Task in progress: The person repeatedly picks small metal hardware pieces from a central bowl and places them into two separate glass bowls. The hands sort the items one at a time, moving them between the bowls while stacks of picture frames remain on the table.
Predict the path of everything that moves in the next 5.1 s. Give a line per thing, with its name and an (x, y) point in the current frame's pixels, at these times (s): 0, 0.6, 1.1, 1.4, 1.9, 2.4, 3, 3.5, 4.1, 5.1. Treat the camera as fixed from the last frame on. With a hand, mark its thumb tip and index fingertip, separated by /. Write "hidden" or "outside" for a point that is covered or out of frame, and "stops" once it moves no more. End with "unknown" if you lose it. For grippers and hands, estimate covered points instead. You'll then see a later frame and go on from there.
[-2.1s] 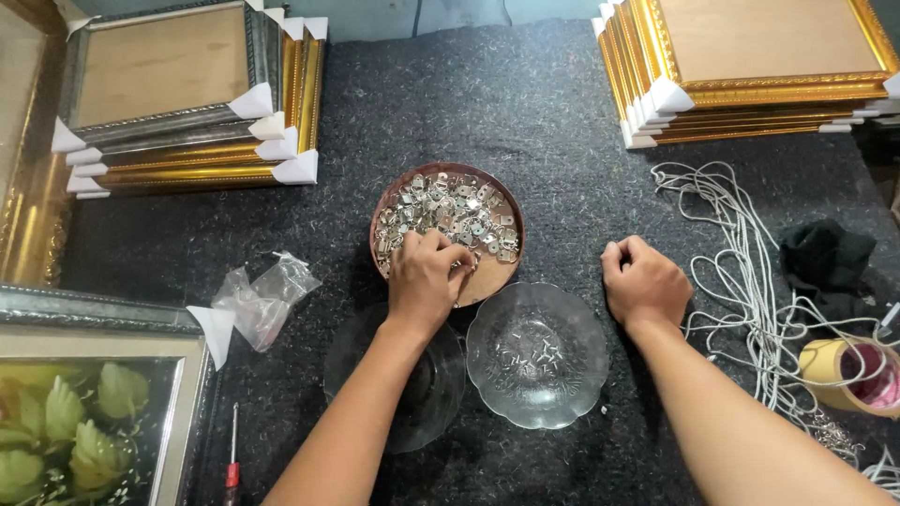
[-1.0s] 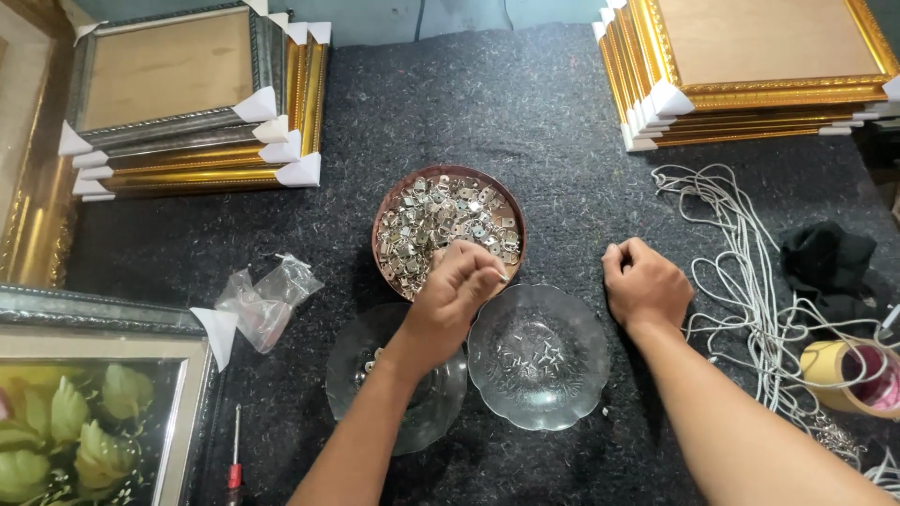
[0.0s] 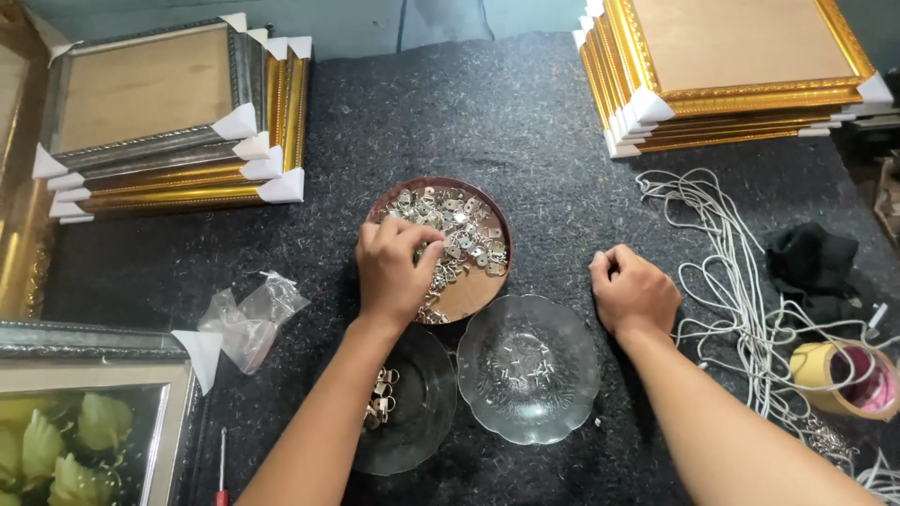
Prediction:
left hand: (440, 248)/(440, 243) (479, 253)/(478, 239) (491, 237)/(481, 231) (446, 224)/(452, 218) (409, 225)/(412, 218) (421, 222)/(417, 215) (449, 209)/(451, 197) (453, 217)/(450, 211) (443, 210)/(440, 209) (417, 206)/(431, 224)

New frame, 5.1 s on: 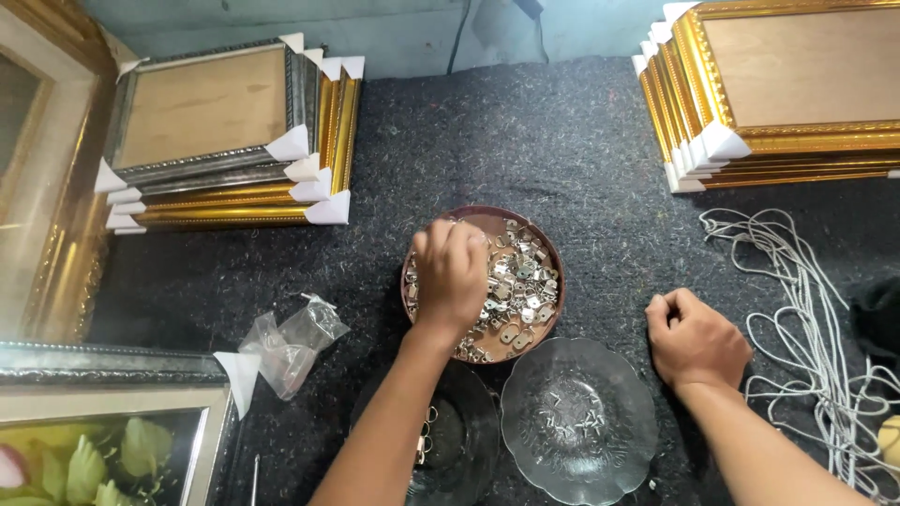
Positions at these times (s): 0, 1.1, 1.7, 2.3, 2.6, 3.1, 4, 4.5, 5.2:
left hand: (468, 238)/(480, 256) (585, 391)/(573, 382) (470, 324)/(467, 297) (572, 298)/(536, 257) (491, 281)/(493, 274) (460, 263)/(471, 236) (441, 263)/(439, 259) (466, 308)/(461, 302) (457, 311)/(460, 308)

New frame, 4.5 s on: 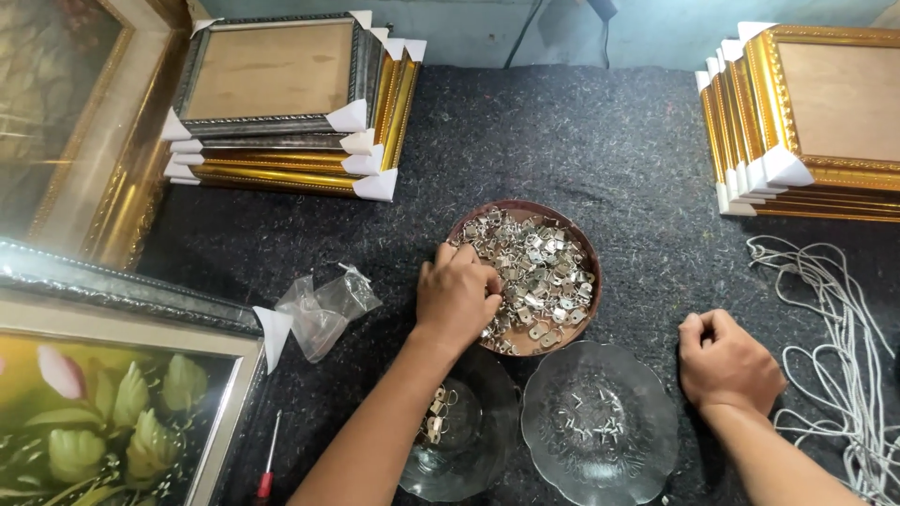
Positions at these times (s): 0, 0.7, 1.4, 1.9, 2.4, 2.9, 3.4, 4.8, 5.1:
small silver screw: hidden (508, 290) (612, 399) hidden hidden hidden hidden hidden hidden
left hand: (498, 299)/(493, 293) (500, 296)/(501, 294) (611, 404)/(611, 398) (507, 336)/(509, 332) (482, 312)/(484, 308) (499, 295)/(498, 286) (497, 293)/(498, 282) (507, 284)/(502, 282) (495, 275)/(496, 281)

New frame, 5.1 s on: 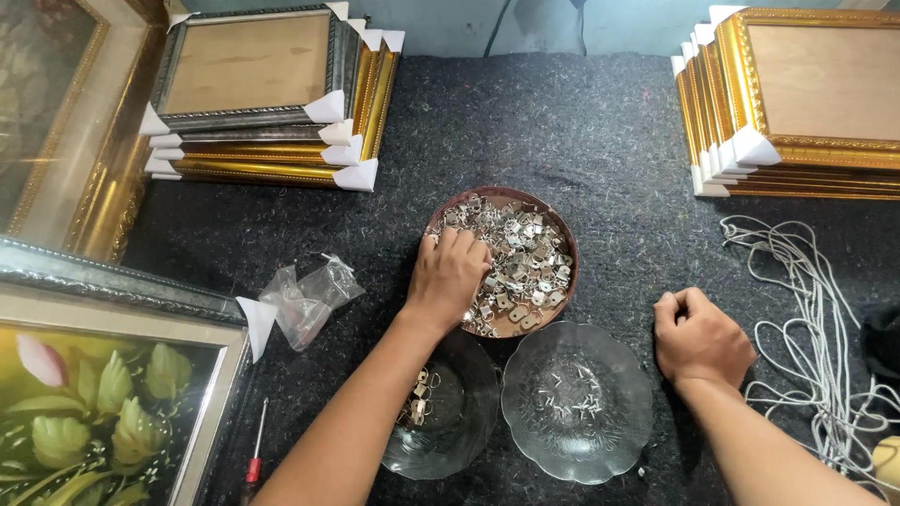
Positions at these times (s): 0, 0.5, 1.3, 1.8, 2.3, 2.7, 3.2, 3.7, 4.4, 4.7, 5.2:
small silver screw: hidden hidden (537, 315) (591, 384) hidden hidden hidden hidden hidden hidden hidden
metal D-ring hanger: hidden hidden hidden hidden hidden hidden hidden hidden (547, 251) (502, 295) hidden
left hand: (476, 261)/(477, 267) (491, 273)/(487, 265) (524, 317)/(539, 314) (592, 388)/(583, 382) (523, 340)/(514, 339) (398, 301)/(406, 282) (397, 330)/(402, 288) (398, 327)/(398, 278) (396, 328)/(395, 273) stops
right hand: (671, 294)/(673, 322) (672, 294)/(673, 324) (672, 295)/(673, 324) (671, 299)/(675, 317) (672, 298)/(676, 322) (665, 301)/(674, 319) (665, 299)/(674, 318) (658, 300)/(667, 314) (546, 253)/(553, 242) (507, 300)/(508, 290) (502, 320)/(494, 320)

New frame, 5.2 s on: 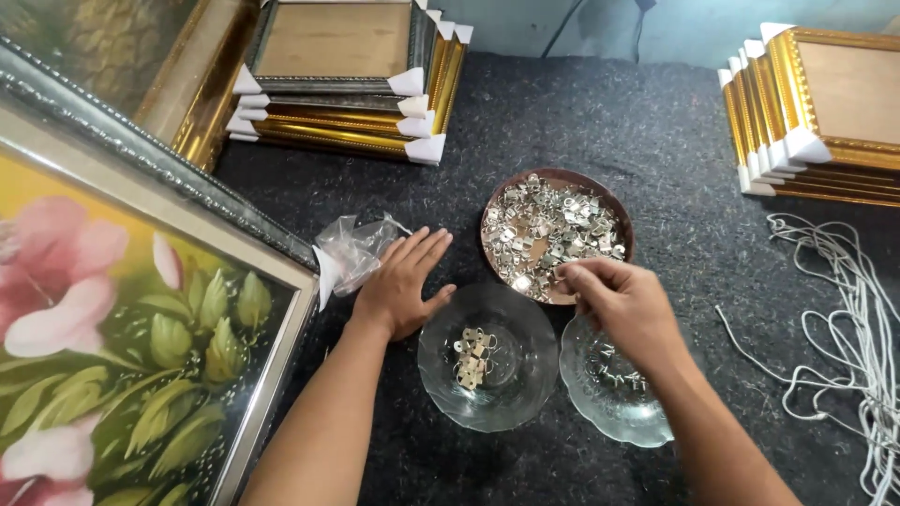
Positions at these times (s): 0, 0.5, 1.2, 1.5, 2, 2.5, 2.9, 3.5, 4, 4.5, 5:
metal D-ring hanger: hidden hidden (596, 227) (613, 207) (575, 236) (459, 350) (459, 350) (459, 350) (459, 350) (459, 350) hidden
metal D-ring hanger: hidden hidden hidden hidden hidden hidden hidden (592, 213) (636, 219) (544, 288) hidden
right hand: (574, 278)/(563, 280) (603, 242)/(609, 229) (602, 225)/(606, 226) (626, 206)/(619, 207) (592, 232)/(582, 235) (553, 301)/(545, 286) (613, 247)/(615, 230) (599, 216)/(599, 215) (650, 218)/(632, 216) (551, 291)/(537, 289) (562, 272)/(562, 288)

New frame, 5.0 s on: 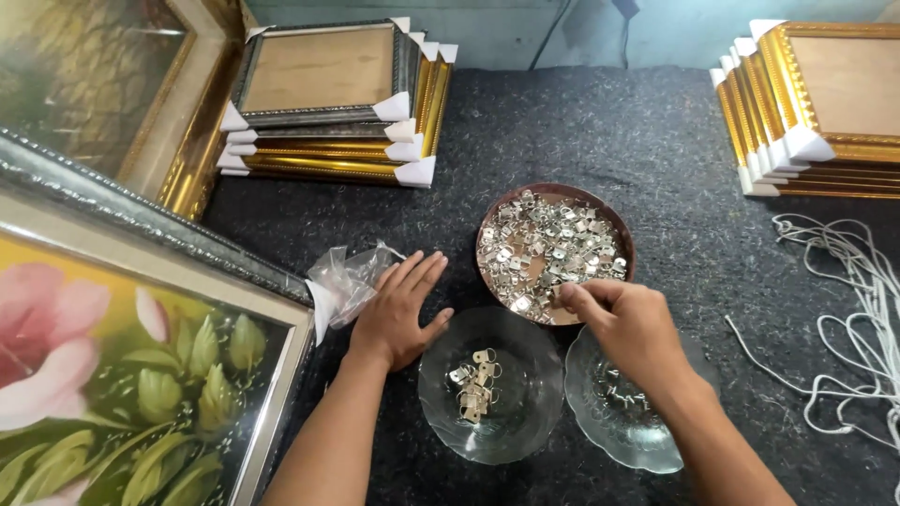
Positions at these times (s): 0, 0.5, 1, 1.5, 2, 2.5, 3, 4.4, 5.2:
metal D-ring hanger: hidden (564, 279) (618, 235) (600, 246) (522, 308) hidden hidden hidden hidden
metal D-ring hanger: hidden hidden hidden hidden hidden (608, 243) (596, 259) hidden hidden
right hand: (558, 292)/(559, 307) (573, 288)/(577, 275) (628, 234)/(617, 229) (611, 244)/(595, 246) (533, 299)/(515, 314) (612, 244)/(609, 233) (593, 250)/(603, 240) (543, 297)/(524, 283) (563, 291)/(563, 283)

